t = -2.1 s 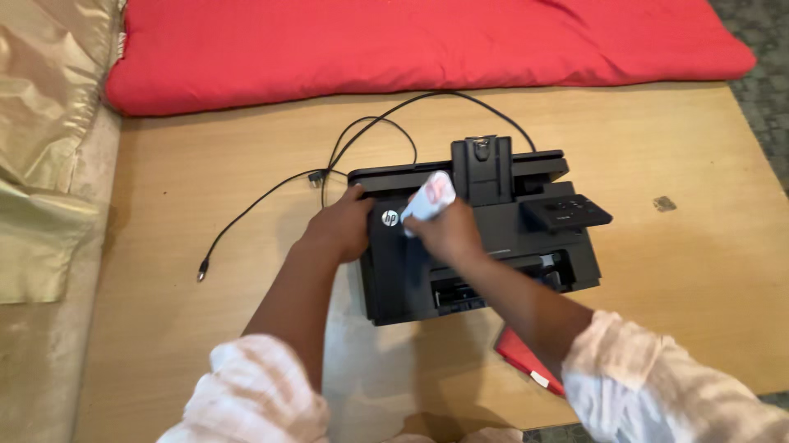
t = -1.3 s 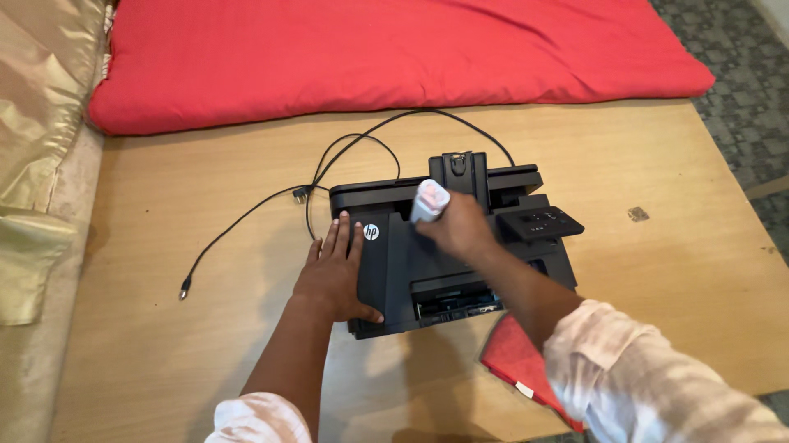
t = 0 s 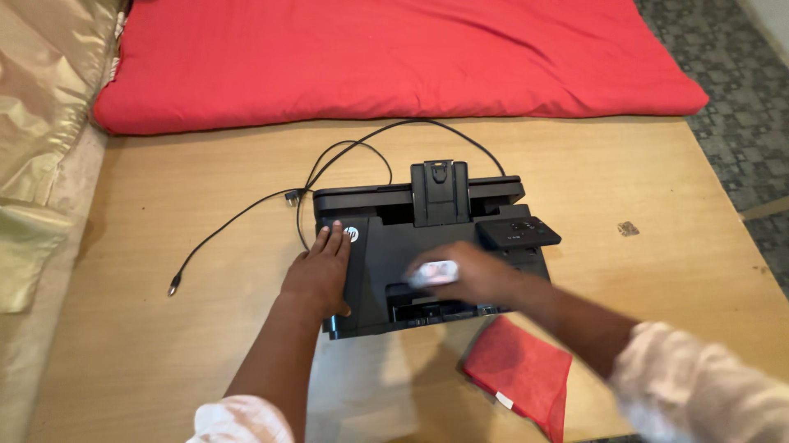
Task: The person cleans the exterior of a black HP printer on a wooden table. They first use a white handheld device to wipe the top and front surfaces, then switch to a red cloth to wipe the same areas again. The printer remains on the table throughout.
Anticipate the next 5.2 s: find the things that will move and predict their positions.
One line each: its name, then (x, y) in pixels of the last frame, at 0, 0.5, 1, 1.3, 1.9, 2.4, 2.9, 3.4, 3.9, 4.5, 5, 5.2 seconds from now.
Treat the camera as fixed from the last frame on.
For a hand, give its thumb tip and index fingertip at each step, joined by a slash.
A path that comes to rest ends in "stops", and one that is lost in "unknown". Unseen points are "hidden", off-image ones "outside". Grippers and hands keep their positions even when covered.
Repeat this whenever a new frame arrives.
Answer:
white and pink handheld cleaning brush: (434, 273) (408, 303) (494, 289) (425, 303) (453, 289) (484, 297) (421, 321) (498, 315) (418, 313) (422, 301) (409, 296) (443, 306)
right hand: (433, 300)/(410, 276) (410, 318)/(390, 292) (491, 307)/(470, 277) (434, 317)/(410, 287) (452, 304)/(431, 277) (488, 304)/(464, 282) (427, 329)/(401, 301) (504, 318)/(472, 290) (419, 322)/(401, 296) (396, 307)/(405, 292) (406, 315)/(396, 292) (451, 314)/(426, 293)

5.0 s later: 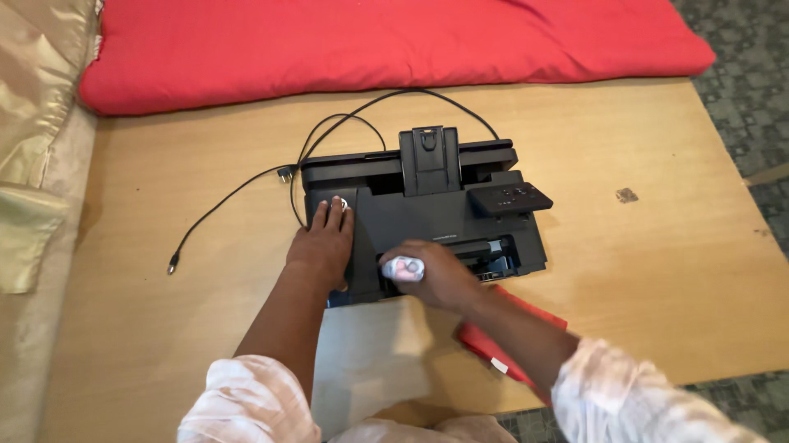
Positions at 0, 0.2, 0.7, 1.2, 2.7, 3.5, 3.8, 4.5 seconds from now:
white and pink handheld cleaning brush: (403, 268) (437, 278) (477, 256) (518, 240) (499, 250) (472, 258) (467, 260) (425, 268)
right hand: (400, 287)/(389, 264) (445, 286)/(420, 265) (477, 276)/(457, 252) (513, 257)/(497, 239) (508, 269)/(502, 259) (478, 285)/(459, 268) (469, 289)/(449, 272) (425, 294)/(405, 277)

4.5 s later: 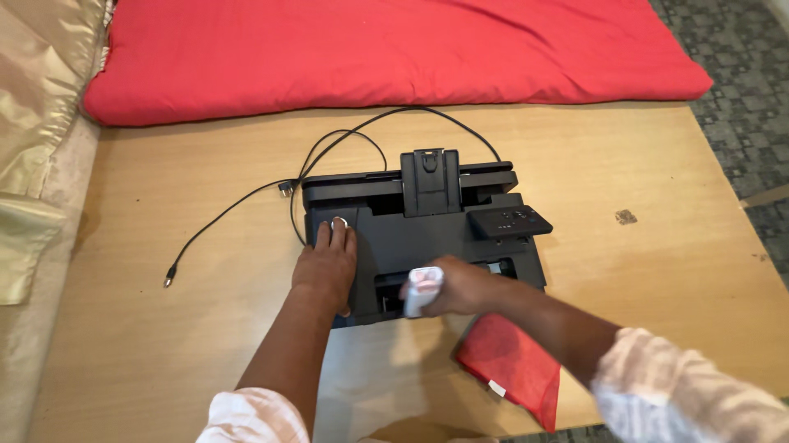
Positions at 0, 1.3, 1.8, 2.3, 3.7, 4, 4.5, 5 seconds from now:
white and pink handheld cleaning brush: (422, 289) (424, 291) (466, 291) (499, 289) (574, 199) (544, 211) (509, 194) (494, 187)
left hand: (341, 315)/(346, 227) (335, 320)/(348, 225) (342, 307)/(346, 229) (337, 307)/(347, 221) (366, 267)/(356, 231) (369, 268)/(357, 230) (376, 250)/(373, 211) (393, 256)/(389, 225)
right hand: (422, 316)/(402, 298) (426, 321)/(416, 302) (475, 322)/(469, 304) (509, 317)/(501, 303) (549, 219)/(546, 198) (531, 232)/(525, 211) (502, 216)/(505, 207) (490, 213)/(480, 193)

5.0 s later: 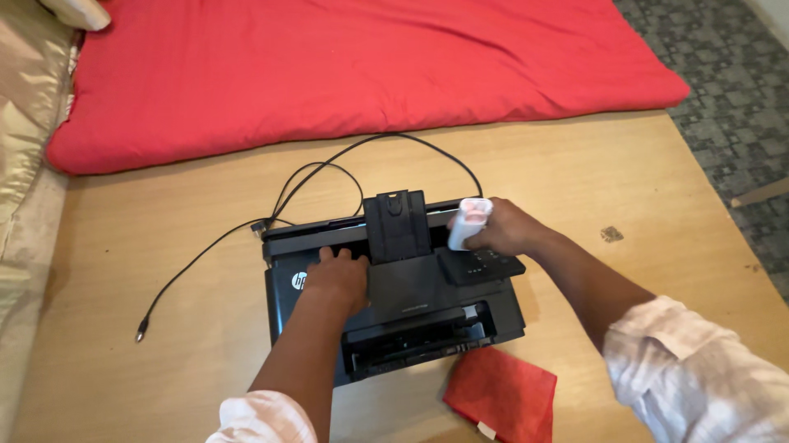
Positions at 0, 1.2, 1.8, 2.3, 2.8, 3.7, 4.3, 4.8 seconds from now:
white and pink handheld cleaning brush: (469, 221) (509, 213) (471, 220) (499, 196) (467, 215) (469, 220) (521, 229) (494, 214)
left hand: (365, 304)/(360, 269) (370, 303)/(364, 266) (357, 301)/(362, 266) (337, 282)/(357, 270) (337, 285)/(359, 268) (334, 290)/(359, 268) (332, 284)/(356, 264) (338, 279)/(357, 269)
right hand: (466, 250)/(455, 228) (515, 241)/(501, 224) (479, 245)/(460, 229) (503, 225)/(488, 210) (474, 241)/(459, 225) (473, 248)/(454, 233) (523, 255)/(509, 235) (491, 238)/(478, 219)

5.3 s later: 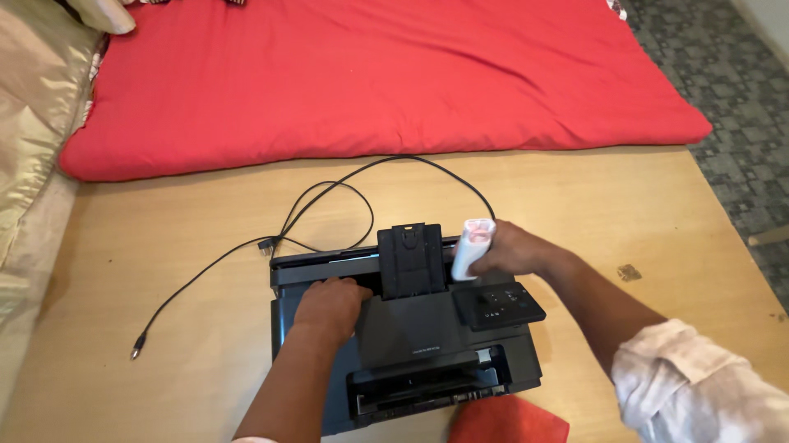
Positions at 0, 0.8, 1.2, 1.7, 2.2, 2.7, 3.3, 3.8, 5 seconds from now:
white and pink handheld cleaning brush: (472, 247) (450, 252) (428, 257) (433, 254) (434, 254) (441, 281) (420, 253) (408, 244) (398, 283)
left hand: (345, 325)/(370, 296) (343, 329)/(368, 298) (344, 330)/(368, 298) (345, 331)/(370, 297) (344, 324)/(369, 298) (307, 335)/(303, 312) (310, 335)/(306, 309) stops
right hand: (474, 276)/(458, 256) (436, 266)/(428, 253) (419, 277)/(407, 258) (431, 270)/(414, 248) (430, 275)/(416, 258) (440, 294)/(423, 273) (410, 271)/(400, 253) (400, 265)/(391, 245) (398, 306)/(382, 285)

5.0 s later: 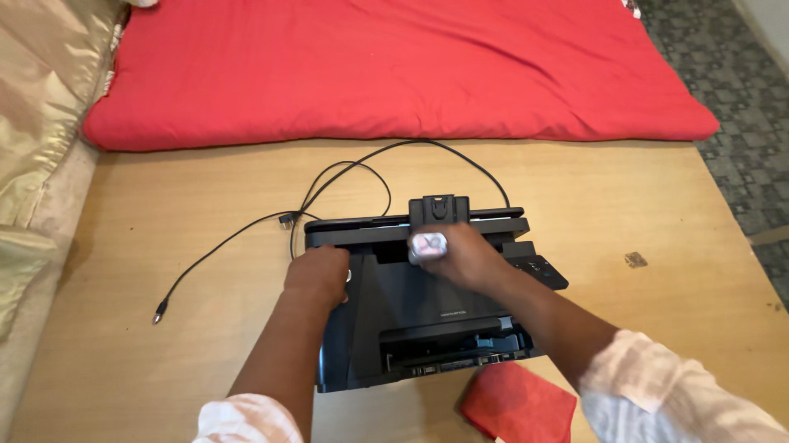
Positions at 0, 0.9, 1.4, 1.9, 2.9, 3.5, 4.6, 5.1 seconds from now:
white and pink handheld cleaning brush: (428, 246) (509, 338) (556, 349) (476, 351) (497, 329) (477, 335) (523, 329) (518, 332)
left hand: (340, 298)/(339, 272) (365, 329)/(357, 257) (356, 359)/(366, 268) (357, 370)/(359, 274) (394, 358)/(399, 263) (363, 380)/(389, 281) stops
right hand: (427, 268)/(413, 247) (514, 359)/(490, 331) (549, 374)/(535, 354) (471, 379)/(459, 358) (506, 359)/(494, 340) (485, 367)/(474, 347) (531, 358)/(522, 337) (523, 365)/(510, 342)

